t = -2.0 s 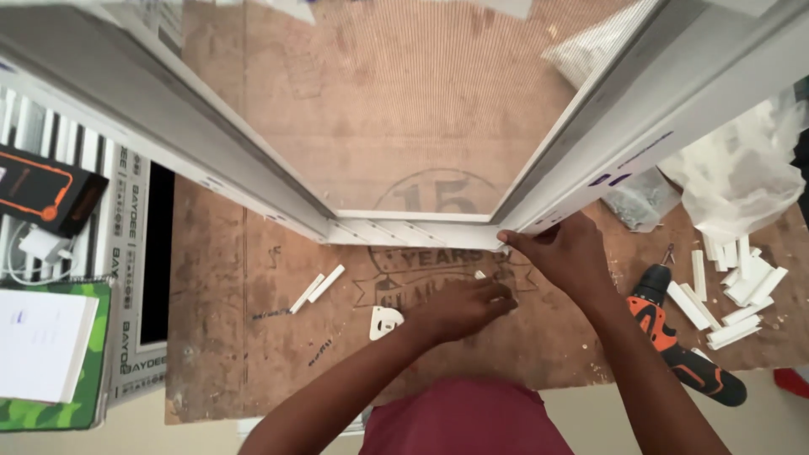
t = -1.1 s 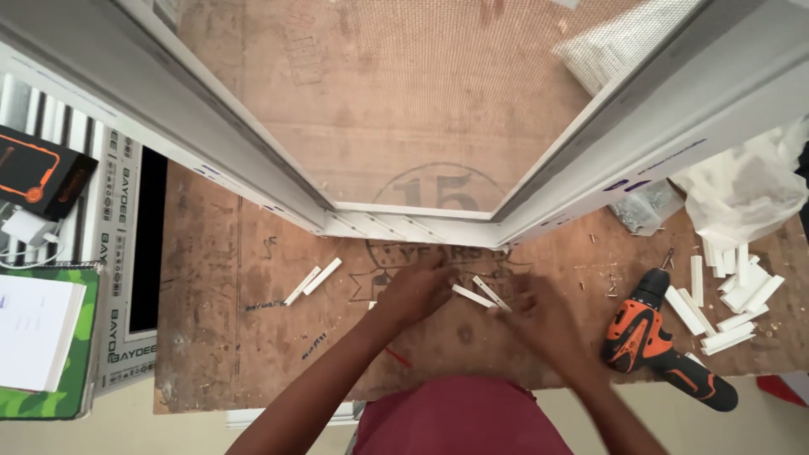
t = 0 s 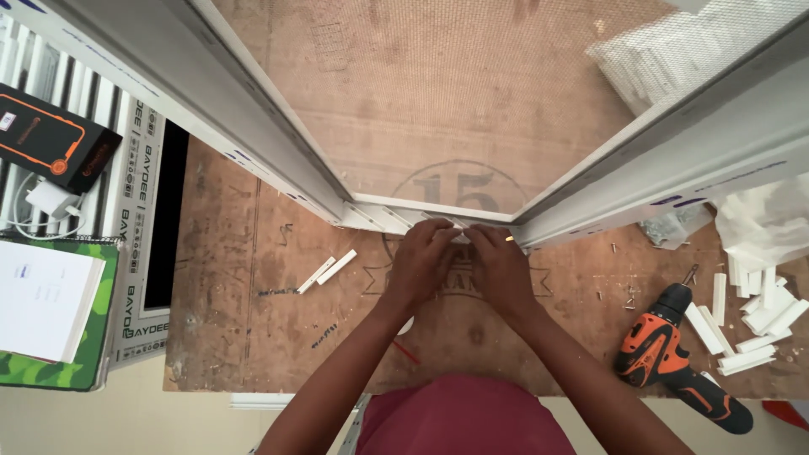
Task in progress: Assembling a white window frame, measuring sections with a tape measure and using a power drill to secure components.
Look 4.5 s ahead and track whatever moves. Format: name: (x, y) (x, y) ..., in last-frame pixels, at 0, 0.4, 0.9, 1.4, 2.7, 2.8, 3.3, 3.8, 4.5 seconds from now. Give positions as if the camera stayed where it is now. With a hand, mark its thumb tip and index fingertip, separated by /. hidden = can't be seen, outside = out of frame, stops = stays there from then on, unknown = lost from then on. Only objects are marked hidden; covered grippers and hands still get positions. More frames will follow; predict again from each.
short white plastic strip: (460, 235) (463, 232) (457, 230) (455, 228) (447, 227) (445, 227) stops
short white plastic strip: hidden hidden hidden hidden (464, 273) (481, 252) (466, 230) (460, 226) (460, 230)
right hand: (479, 255)/(470, 230) (472, 257)/(474, 225) (490, 254)/(477, 234) (489, 258)/(481, 233) (475, 300)/(472, 242) (487, 279)/(488, 244) (488, 257)/(484, 229) (478, 249)/(466, 224) (465, 246)/(473, 231)

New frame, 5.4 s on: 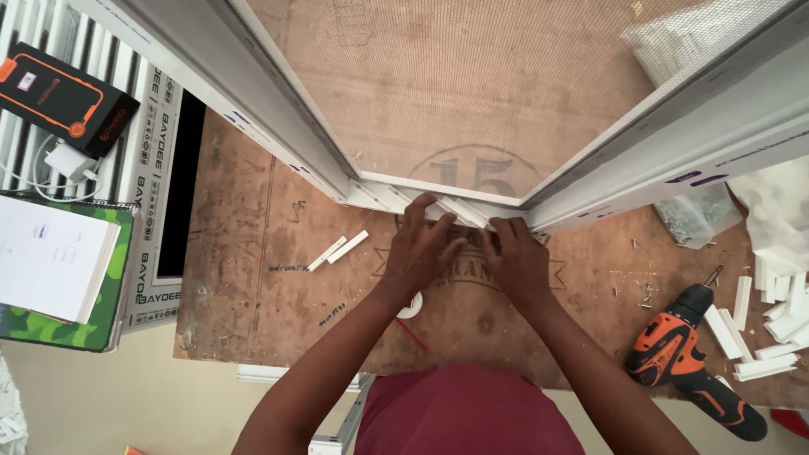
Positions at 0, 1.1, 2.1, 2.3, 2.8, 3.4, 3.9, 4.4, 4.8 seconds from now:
short white plastic strip: (348, 246) (348, 246) (348, 246) (348, 246) (348, 246) (348, 246) (348, 246) (348, 246) (331, 248)
left hand: (461, 243)/(451, 213) (474, 254)/(480, 215) (475, 258)/(477, 212) (475, 257)/(477, 212) (475, 256)/(477, 212) (476, 257)/(478, 213) (475, 257)/(478, 213) (469, 253)/(476, 212) (460, 239)/(464, 207)
right hand: (482, 233)/(492, 223) (500, 237)/(511, 205) (497, 233)/(502, 211) (496, 235)/(499, 214) (562, 275)/(576, 255) (498, 236)/(501, 216) (496, 236)/(501, 209) (448, 254)/(447, 238) (351, 259)/(330, 249)

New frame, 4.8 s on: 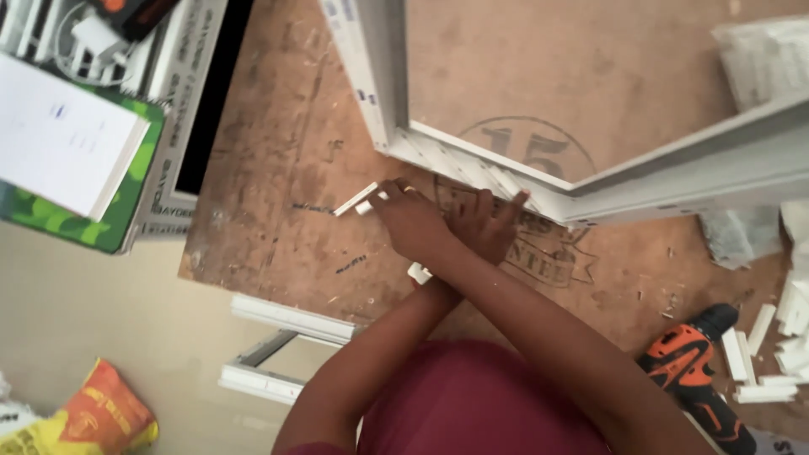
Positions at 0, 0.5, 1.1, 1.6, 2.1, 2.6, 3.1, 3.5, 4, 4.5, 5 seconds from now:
short white plastic strip: (522, 192) (524, 190) (534, 196) (537, 194) (535, 189) (533, 190) (530, 190) (530, 189) (537, 192) (539, 201) (539, 200)
short white plastic strip: (372, 202) (465, 217) (546, 200) (545, 197) (544, 194) (546, 199) (543, 197) (547, 201) (553, 203) (551, 210) (553, 210)
left hand: (510, 221)/(526, 190) (511, 227)/(525, 191) (522, 237)/(536, 194) (523, 237)/(538, 193) (522, 233)/(541, 192) (520, 239)/(536, 192) (517, 235)/(537, 189) (512, 224)/(537, 187) (514, 227)/(542, 188) (513, 232)/(541, 194) (515, 235)/(544, 193)
right hand: (392, 218)/(373, 203) (474, 225)/(471, 194) (566, 222)/(573, 214) (558, 227)/(562, 207) (548, 233)/(548, 194) (544, 244)/(547, 190) (537, 244)/(546, 187) (550, 261)/(574, 221) (541, 254)/(560, 225) (527, 258)/(548, 228) (528, 258)/(552, 227)

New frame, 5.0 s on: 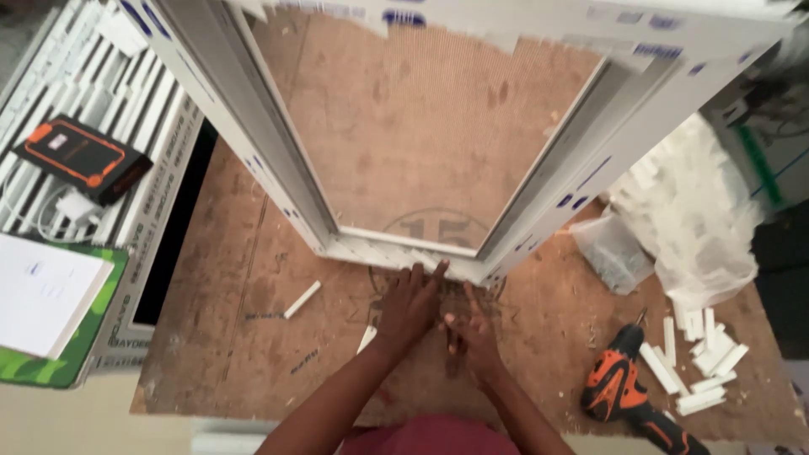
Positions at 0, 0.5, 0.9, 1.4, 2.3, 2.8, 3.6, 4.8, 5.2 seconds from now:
blue and white tape measure: (368, 339) (368, 339) (368, 339) (368, 339) (368, 339) (368, 339) (460, 360) hidden outside
left hand: (434, 299)/(442, 259) (434, 299)/(441, 260) (435, 299)/(441, 260) (431, 298)/(441, 262) (429, 298)/(439, 264) (424, 317)/(424, 279) (430, 335)/(438, 325) (74, 45)/(45, 26) (122, 15)/(112, 5)
right hand: (450, 316)/(468, 287) (447, 321)/(469, 287) (452, 319)/(473, 286) (467, 291)/(471, 272) (482, 314)/(483, 293) (489, 326)/(492, 304) (455, 370)/(436, 330) unknown

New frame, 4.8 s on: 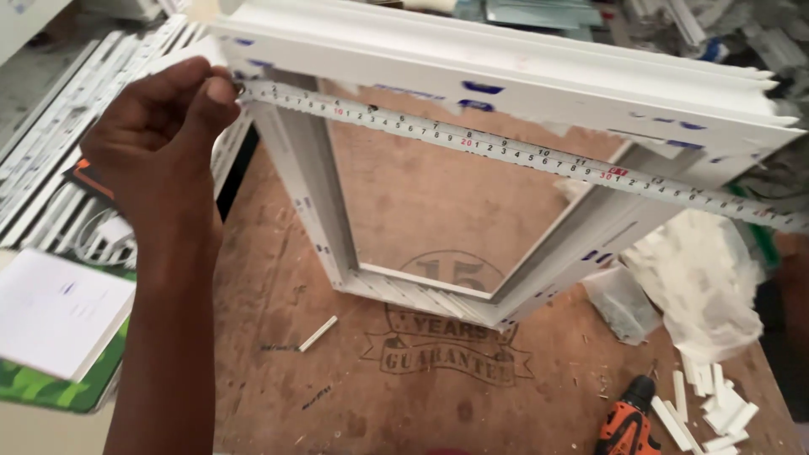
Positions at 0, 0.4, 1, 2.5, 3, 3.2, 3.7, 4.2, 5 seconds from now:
blue and white tape measure: hidden outside outside (552, 357) (548, 352) (548, 351) (546, 349) (534, 371) (489, 403)
left hand: (224, 84)/(203, 67) (264, 64)/(252, 55) (256, 70)/(250, 62) (332, 279)/(328, 272) (334, 284)/(332, 278) (333, 283)/(331, 278) (331, 283)/(331, 277) (325, 291)/(323, 284) (461, 347)/(470, 311)

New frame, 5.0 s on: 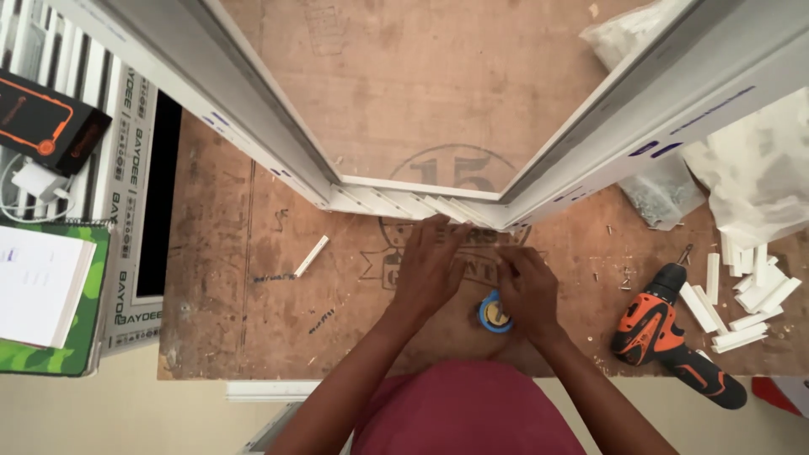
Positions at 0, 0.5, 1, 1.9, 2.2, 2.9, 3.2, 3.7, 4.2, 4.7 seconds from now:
left hand: (460, 261)/(468, 221) (475, 257)/(480, 210) (470, 255)/(477, 209) (473, 256)/(479, 210) (473, 256)/(480, 209) (473, 257)/(481, 211) stops
right hand: (498, 262)/(498, 249) (493, 232)/(493, 213) (492, 226)/(492, 210) (494, 227)/(493, 213) (494, 226)/(494, 212) (496, 236)/(498, 216) (508, 256)/(508, 241) (488, 258)/(485, 231) (489, 257)/(486, 229) (496, 252)/(498, 224)

